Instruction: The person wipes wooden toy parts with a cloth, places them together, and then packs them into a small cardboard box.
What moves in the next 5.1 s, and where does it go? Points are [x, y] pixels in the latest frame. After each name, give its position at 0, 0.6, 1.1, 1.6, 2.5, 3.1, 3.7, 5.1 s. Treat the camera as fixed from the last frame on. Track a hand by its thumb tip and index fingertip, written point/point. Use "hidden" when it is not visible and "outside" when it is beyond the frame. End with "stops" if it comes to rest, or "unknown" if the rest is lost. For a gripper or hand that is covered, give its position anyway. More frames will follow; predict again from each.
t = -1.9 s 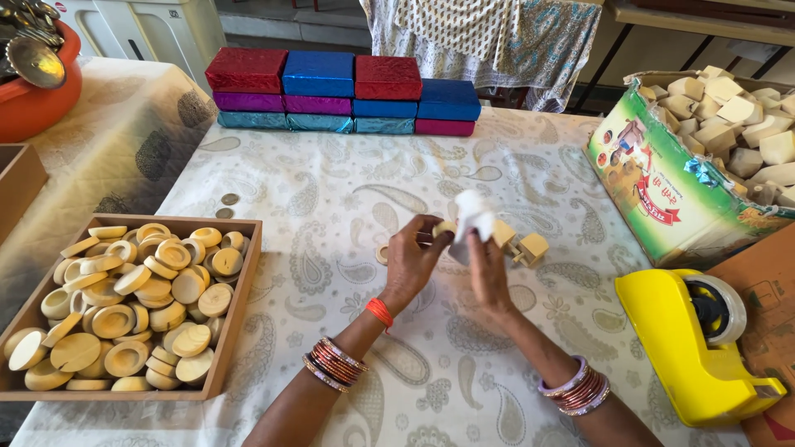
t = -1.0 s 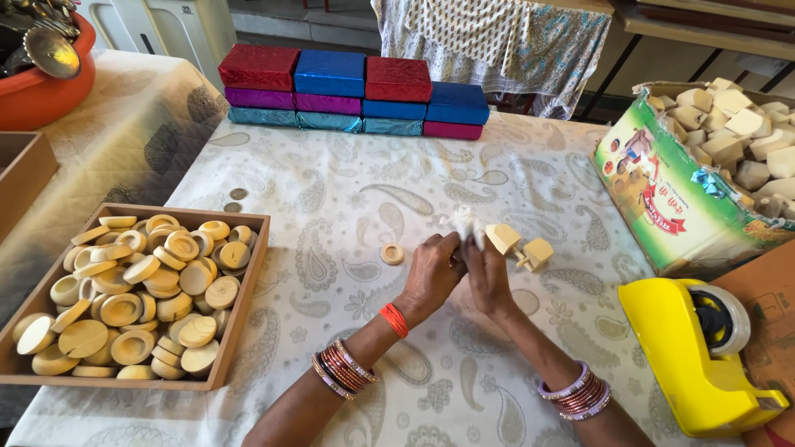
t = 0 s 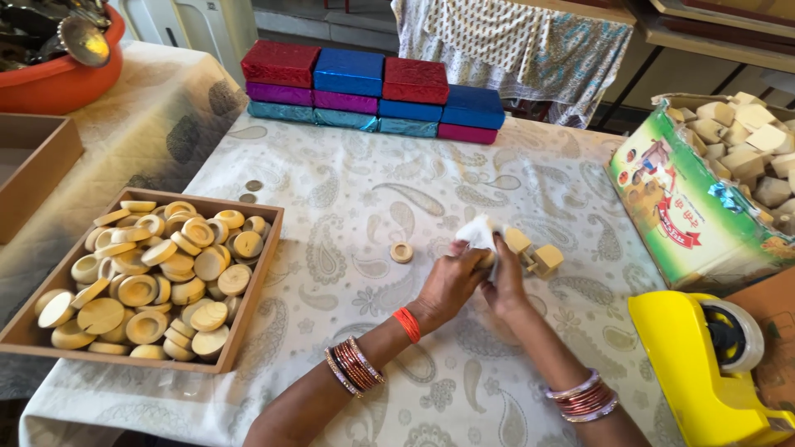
white cloth: [478, 233] [481, 240] [486, 231] [496, 231] [493, 230] [491, 229] [493, 227] [485, 228]
round wooden disc: [486, 258] [491, 257] hidden hidden hidden [476, 250] [480, 243] hidden
left hand: [486, 272]/[486, 259] [485, 273]/[486, 256] [474, 269]/[480, 263] [481, 268]/[487, 248] [490, 267]/[498, 253] [472, 251]/[478, 236] [478, 257]/[482, 236] [472, 248]/[477, 245]
right hand: [498, 234]/[466, 237] [499, 234]/[465, 237] [487, 249]/[477, 256] [503, 232]/[480, 228] [500, 248]/[491, 253] [499, 238]/[478, 239] [494, 242]/[475, 239] [486, 250]/[473, 250]

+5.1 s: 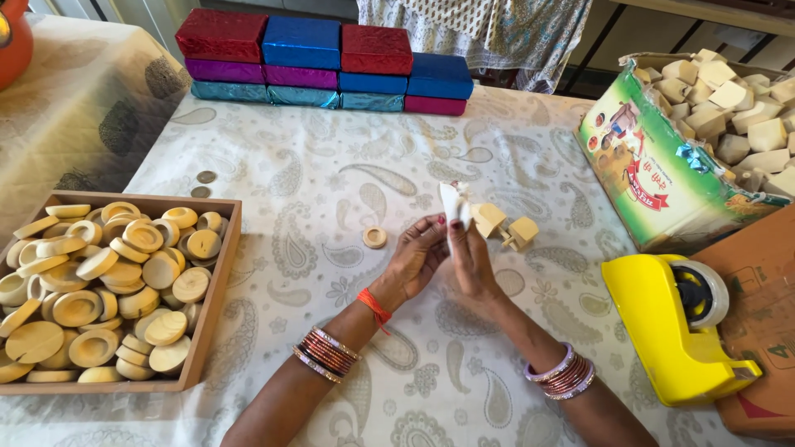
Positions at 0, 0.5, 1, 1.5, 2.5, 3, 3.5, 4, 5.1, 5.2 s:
white cloth: [455, 202] [471, 195] [473, 200] [457, 209] [447, 212] [458, 208] [467, 201] [465, 194] [473, 207] [444, 216]
left hand: [443, 225]/[447, 220] [451, 230]/[458, 226] [454, 230]/[461, 228] [447, 228]/[453, 223] [434, 223]/[440, 210] [436, 217]/[454, 224] [457, 238]/[463, 221] [456, 244]/[454, 212] [461, 251]/[465, 226] [458, 247]/[464, 225]
right hand: [458, 226]/[443, 226] [478, 211]/[464, 231] [473, 221]/[458, 228] [451, 234]/[451, 206] [449, 233]/[439, 217] [464, 226]/[452, 213] [473, 216]/[467, 230] [472, 208]/[458, 209] [480, 218]/[466, 213] [449, 233]/[450, 207]

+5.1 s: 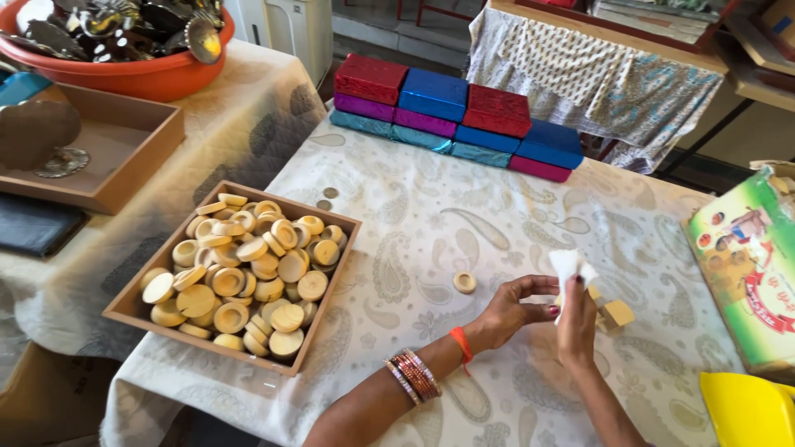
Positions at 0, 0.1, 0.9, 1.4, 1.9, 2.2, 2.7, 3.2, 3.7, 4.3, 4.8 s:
white cloth: [570, 268] [543, 270] [569, 275] [548, 276] [541, 275] [560, 280] [543, 283] [553, 279] [558, 281] stops
round wooden disc: [558, 304] [560, 304] [578, 306] [572, 310] [566, 314] [563, 316] hidden hidden hidden [569, 320] [574, 325]
left hand: [549, 308]/[557, 285] [546, 304]/[556, 284] [561, 318]/[575, 295] [547, 300]/[564, 311] [536, 303]/[544, 300] [554, 322]/[562, 312] [538, 305]/[547, 292] [548, 319]/[552, 300] [547, 314]/[551, 293] [561, 333]/[570, 305] [562, 338]/[574, 313]
right hand: [578, 280]/[560, 272] [547, 288]/[549, 263] [594, 283]/[566, 275] [555, 290]/[547, 271] [543, 295]/[535, 268] [580, 294]/[568, 283] [554, 295]/[544, 282] [566, 298]/[554, 284] [564, 295]/[553, 277] [585, 290]/[559, 283] [593, 287]/[561, 278]

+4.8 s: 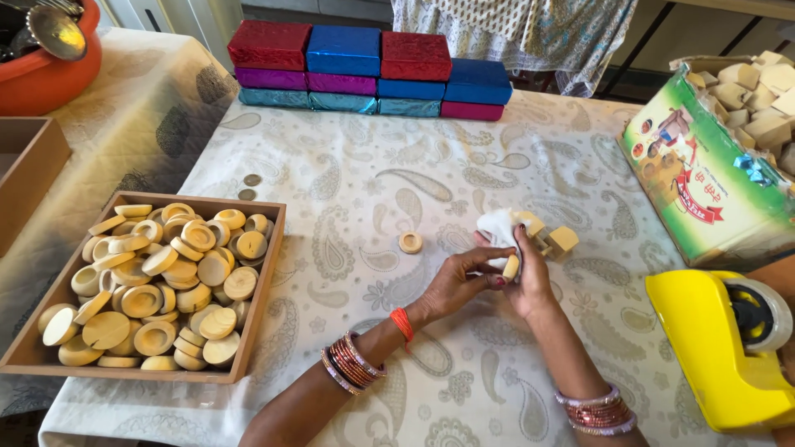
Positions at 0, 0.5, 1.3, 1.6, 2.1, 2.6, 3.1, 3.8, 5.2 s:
white cloth: [497, 230] [526, 235] [460, 243] [467, 232] [489, 237] [483, 237] [447, 247] [444, 261] [494, 246]
round wooden disc: [511, 267] [453, 231] stops
round wooden disc: [410, 242] hidden hidden hidden [450, 256] [438, 253] hidden hidden [437, 245]
left hand: [500, 282]/[509, 255] [453, 237]/[451, 200] [458, 260]/[469, 256] [455, 254]/[461, 249] [436, 246]/[453, 246] [426, 239]/[451, 244] [431, 234]/[440, 244] [445, 241]/[437, 251] [436, 239]/[447, 232]
right hand: [524, 226]/[497, 222] [553, 223]/[523, 212] [457, 259]/[460, 232] [469, 249]/[470, 219] [510, 227]/[481, 224] [495, 234]/[492, 225] [452, 260]/[449, 242] [449, 272]/[444, 258] [505, 237]/[492, 229]

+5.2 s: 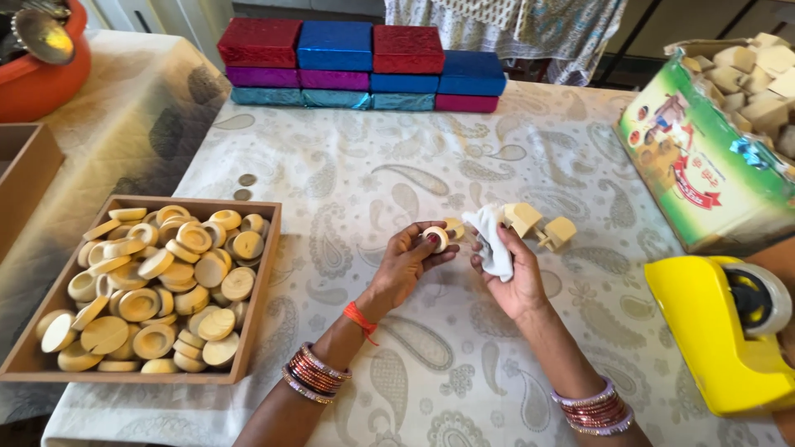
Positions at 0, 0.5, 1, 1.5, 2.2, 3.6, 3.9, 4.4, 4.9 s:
white cloth: [491, 240] [452, 235] [457, 234] [459, 232] [457, 234] [501, 242] [466, 233] [464, 232] [456, 234]
round wooden disc: [434, 240] hidden hidden hidden hidden [457, 254] [457, 248] [445, 236] [444, 240]
left hand: [432, 234]/[443, 227] [459, 259]/[459, 254] [473, 279]/[473, 268] [464, 266]/[468, 266] [460, 256]/[456, 246] [462, 268]/[459, 236] [461, 262]/[453, 235] [446, 244]/[441, 220] [439, 234]/[449, 231]
right hand: [502, 230]/[489, 222] [458, 254]/[454, 232] [484, 238]/[459, 237] [475, 249]/[468, 223] [477, 247]/[459, 238] [521, 234]/[504, 217] [474, 247]/[471, 223] [476, 241]/[472, 219] [462, 258]/[458, 236]

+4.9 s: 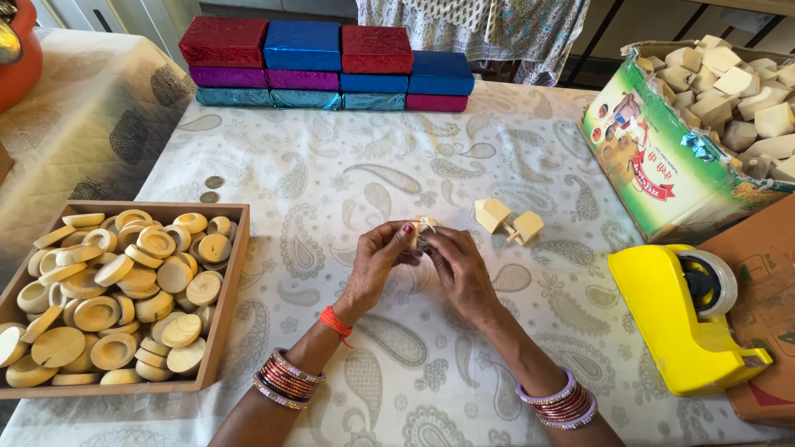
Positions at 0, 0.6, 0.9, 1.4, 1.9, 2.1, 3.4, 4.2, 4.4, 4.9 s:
white cloth: [425, 230] [448, 261] [433, 253] [425, 260] [454, 240] [425, 253] [436, 239] [457, 251] [468, 229] [416, 237]
round wooden disc: [414, 236] [426, 240] [415, 238] [416, 239] [417, 241] [410, 246] [415, 253] [420, 238] [418, 238] hidden
left hand: [409, 230]/[419, 227] [424, 256]/[431, 227] [410, 235]/[419, 231] [411, 233]/[416, 243] [408, 233]/[421, 224] [403, 228]/[416, 242] [411, 227]/[417, 255] [415, 245]/[423, 227] [409, 237]/[422, 222] [412, 251]/[422, 238]
right hand: [432, 254]/[427, 232] [448, 244]/[437, 239] [431, 260]/[421, 243] [422, 267]/[416, 249] [452, 239]/[454, 224] [426, 258]/[423, 241] [441, 256]/[430, 238] [464, 239]/[454, 231] [471, 228]/[472, 210] [424, 246]/[416, 218]

